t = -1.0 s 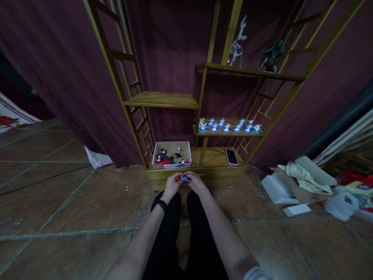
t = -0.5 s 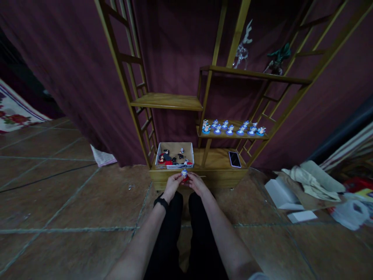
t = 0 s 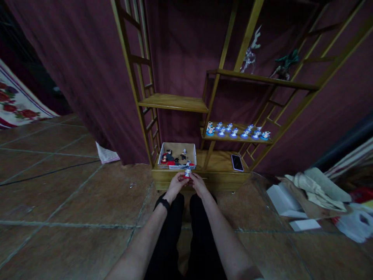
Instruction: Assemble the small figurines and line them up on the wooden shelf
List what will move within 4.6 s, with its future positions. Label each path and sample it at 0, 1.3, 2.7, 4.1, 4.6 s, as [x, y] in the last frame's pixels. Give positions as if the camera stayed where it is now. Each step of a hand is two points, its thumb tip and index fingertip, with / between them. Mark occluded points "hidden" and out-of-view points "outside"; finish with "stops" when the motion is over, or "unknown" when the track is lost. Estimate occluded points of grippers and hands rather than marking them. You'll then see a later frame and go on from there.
right hand: [190, 174]/[188, 175] [190, 176]/[189, 175] [188, 178]/[189, 180] [189, 180]/[190, 183] [190, 183]/[191, 185]

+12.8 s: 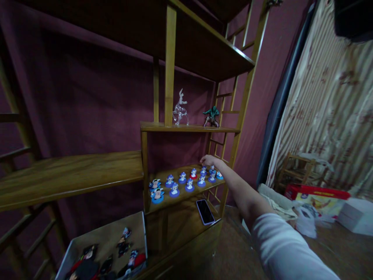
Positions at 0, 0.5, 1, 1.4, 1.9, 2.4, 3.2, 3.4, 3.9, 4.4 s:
round red figurine base: hidden hidden hidden hidden hidden hidden hidden hidden [88, 259] [80, 263]
right hand: [203, 167]/[200, 164] [200, 170]/[200, 169] [204, 163]/[203, 162] [159, 255]/[156, 254] [125, 238]/[121, 238] [86, 267]/[83, 261] [86, 266]/[80, 265] [72, 278]/[75, 267] [95, 257]/[95, 255] [103, 255]/[95, 255]

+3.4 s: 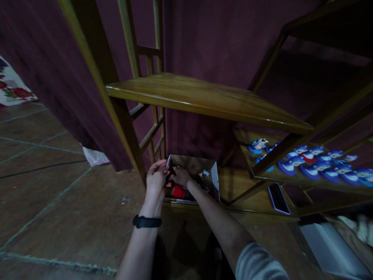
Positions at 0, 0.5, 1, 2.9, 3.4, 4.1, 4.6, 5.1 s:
small black figurine: hidden hidden [191, 174] hidden [207, 180] [218, 177] [218, 178] [215, 176]
left hand: [167, 167]/[165, 162] [170, 168]/[168, 165] [180, 176]/[177, 170] [172, 172]/[171, 166] [182, 175]/[180, 171] [184, 181]/[185, 176] [188, 183]/[187, 179] [193, 176]/[192, 171]
right hand: [170, 176]/[171, 170] [183, 173]/[182, 171] [194, 178]/[189, 174] unknown

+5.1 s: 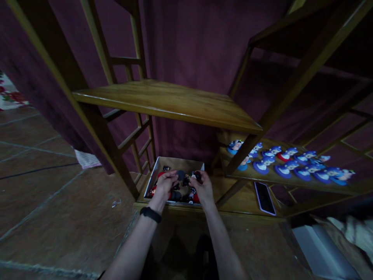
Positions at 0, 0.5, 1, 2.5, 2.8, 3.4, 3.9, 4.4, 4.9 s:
small black figurine: [196, 177] [193, 176] [191, 176] [187, 174] [187, 175] [188, 178] [185, 174] [185, 177] [184, 180]
round dark gray figurine base: [181, 175] [184, 175] [184, 175] [183, 181] [184, 181] stops
left hand: [177, 177]/[176, 172] [184, 178]/[182, 174] [184, 178]/[183, 175] [184, 180]/[183, 179] [185, 180]/[183, 179] [186, 183]/[182, 181] [187, 181]/[183, 179] [187, 183]/[182, 181] [186, 183]/[185, 178]
right hand: [191, 178]/[195, 173] [189, 177]/[194, 172] [188, 178]/[191, 171] [185, 181]/[187, 181] [186, 180]/[186, 179] [186, 182]/[187, 182] [187, 179]/[186, 179] [186, 181]/[187, 183] [192, 178]/[189, 174]

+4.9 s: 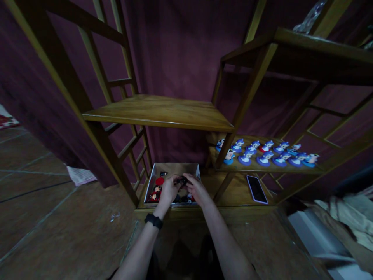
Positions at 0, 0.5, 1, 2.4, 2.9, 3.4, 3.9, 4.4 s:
small black figurine: [181, 180] [179, 181] [175, 179] [183, 233] [188, 229] [188, 228] [183, 234] [177, 235]
round dark gray figurine base: [184, 182] [182, 182] [179, 184] [182, 242] [187, 238] [188, 237] [182, 243] [175, 246]
left hand: [183, 184]/[182, 179] [183, 184]/[182, 179] [176, 185]/[175, 181] [186, 254]/[181, 230] [192, 253]/[187, 231] [193, 253]/[189, 232] [193, 256]/[187, 233] [186, 253]/[182, 235]
right hand: [188, 178]/[185, 175] [185, 179]/[183, 176] [185, 183]/[183, 179] [189, 250]/[187, 234] [190, 243]/[189, 230] [191, 240]/[190, 226] [188, 244]/[186, 230] [188, 254]/[186, 230]

